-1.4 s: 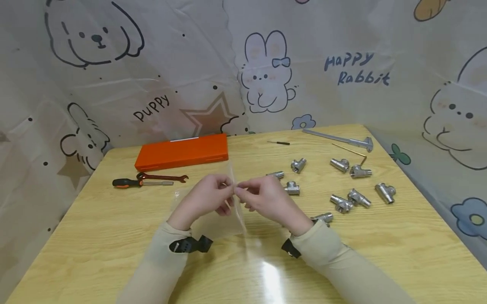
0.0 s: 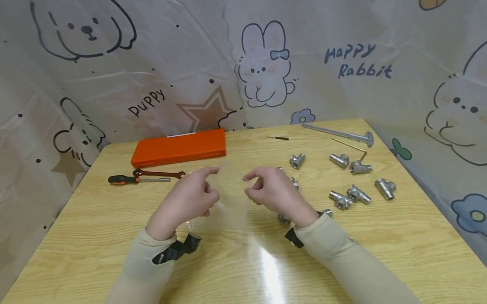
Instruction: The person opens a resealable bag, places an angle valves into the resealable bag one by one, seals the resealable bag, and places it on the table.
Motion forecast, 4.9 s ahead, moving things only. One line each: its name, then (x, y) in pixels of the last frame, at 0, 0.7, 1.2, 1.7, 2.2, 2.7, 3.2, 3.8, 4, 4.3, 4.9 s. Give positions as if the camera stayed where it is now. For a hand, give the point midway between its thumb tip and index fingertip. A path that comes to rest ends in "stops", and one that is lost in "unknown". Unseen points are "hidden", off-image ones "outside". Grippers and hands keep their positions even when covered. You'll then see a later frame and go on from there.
clear resealable plastic bag: (227, 203) (213, 199) (221, 198) (229, 200) (227, 208) (222, 216) (222, 216) (221, 217) (220, 217) (212, 214) (216, 214)
chrome angle valve: (284, 220) (284, 220) (284, 220) (284, 220) (284, 220) (284, 220) (286, 213) (255, 209) (246, 211) (234, 217) (228, 219)
left hand: (219, 180) (195, 186) (209, 180) (228, 192) (232, 205) (233, 212) stops
right hand: (244, 186) (250, 192) (253, 189) (254, 191) (266, 186) (290, 208) (285, 212) (256, 208) (247, 211) (233, 221) (256, 198)

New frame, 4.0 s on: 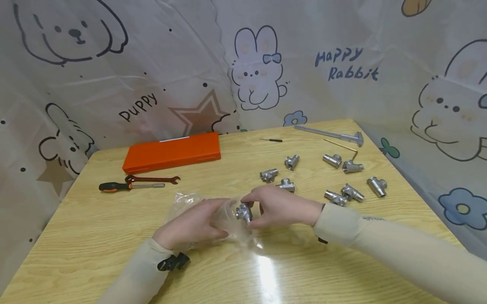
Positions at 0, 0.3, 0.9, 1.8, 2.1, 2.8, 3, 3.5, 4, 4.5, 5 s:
clear resealable plastic bag: (217, 221) (209, 219) (212, 218) (212, 220) (211, 222) (210, 221) (211, 221) (205, 220) (204, 220) (210, 219) (209, 220)
chrome angle valve: (244, 213) (232, 219) (226, 222) (226, 221) (226, 222) (226, 221) (226, 222) hidden hidden hidden hidden
chrome angle valve: (269, 175) (269, 175) (269, 176) (269, 178) (270, 180) (262, 193) (254, 211) (228, 216) (224, 214) hidden hidden
right hand: (245, 213) (231, 224) (253, 200) (265, 174) (265, 178) (259, 196) (251, 215) (224, 222) (225, 216) (284, 180) (284, 186)

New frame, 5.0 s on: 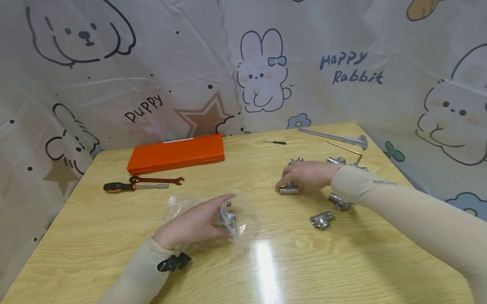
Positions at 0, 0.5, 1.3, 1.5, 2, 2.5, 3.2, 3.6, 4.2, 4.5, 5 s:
chrome angle valve: (289, 189) (278, 190) (226, 219) (225, 218) hidden hidden hidden hidden hidden hidden hidden
chrome angle valve: (296, 160) (296, 160) (296, 160) (296, 160) (296, 160) (297, 164) (279, 174) (245, 222) (220, 217) hidden hidden
right hand: (288, 188) (275, 193) (231, 223) (230, 223) (282, 171) (298, 165) (280, 177) (246, 220) (223, 218) (245, 206) (326, 213)

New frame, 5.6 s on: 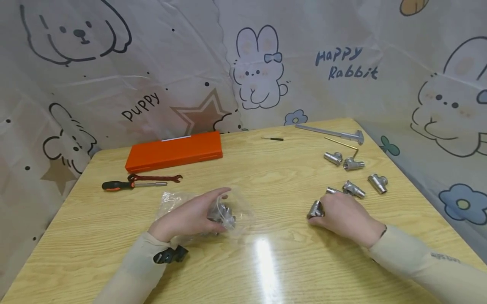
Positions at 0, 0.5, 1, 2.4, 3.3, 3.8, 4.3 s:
chrome angle valve: (316, 210) (295, 207) (236, 211) hidden hidden hidden hidden
chrome angle valve: (332, 191) (332, 191) (332, 191) (337, 195) (267, 205) (230, 213) hidden
right hand: (314, 218) (290, 206) (234, 213) (331, 191) (266, 205) (226, 218) (222, 219)

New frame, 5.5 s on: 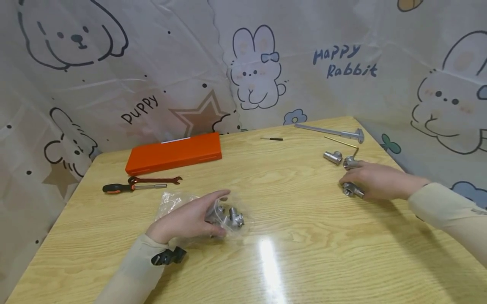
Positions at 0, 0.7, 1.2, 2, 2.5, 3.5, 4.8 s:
chrome angle valve: (352, 189) (268, 200) (225, 212) hidden hidden hidden hidden
chrome angle valve: (378, 182) (378, 182) (378, 182) (378, 182) (378, 182) (321, 185) (225, 214)
right hand: (348, 189) (268, 200) (221, 217) (324, 174) (373, 182) (315, 186) (225, 215)

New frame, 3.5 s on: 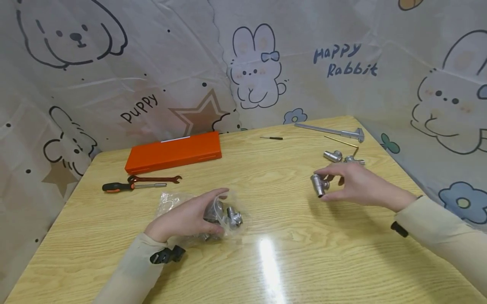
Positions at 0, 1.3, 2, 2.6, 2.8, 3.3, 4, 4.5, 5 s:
clear resealable plastic bag: (202, 217) (195, 216) (198, 216) (197, 216) (196, 216) (197, 215) (193, 216) (194, 217) (197, 217)
chrome angle valve: (320, 185) (224, 213) hidden hidden hidden hidden hidden hidden hidden
chrome angle valve: (354, 160) (354, 160) (354, 160) (350, 163) (350, 163) (325, 164) (220, 212) hidden hidden
right hand: (315, 186) (224, 215) (339, 154) (351, 170) (351, 169) (324, 167) (218, 214) (224, 211) (318, 156)

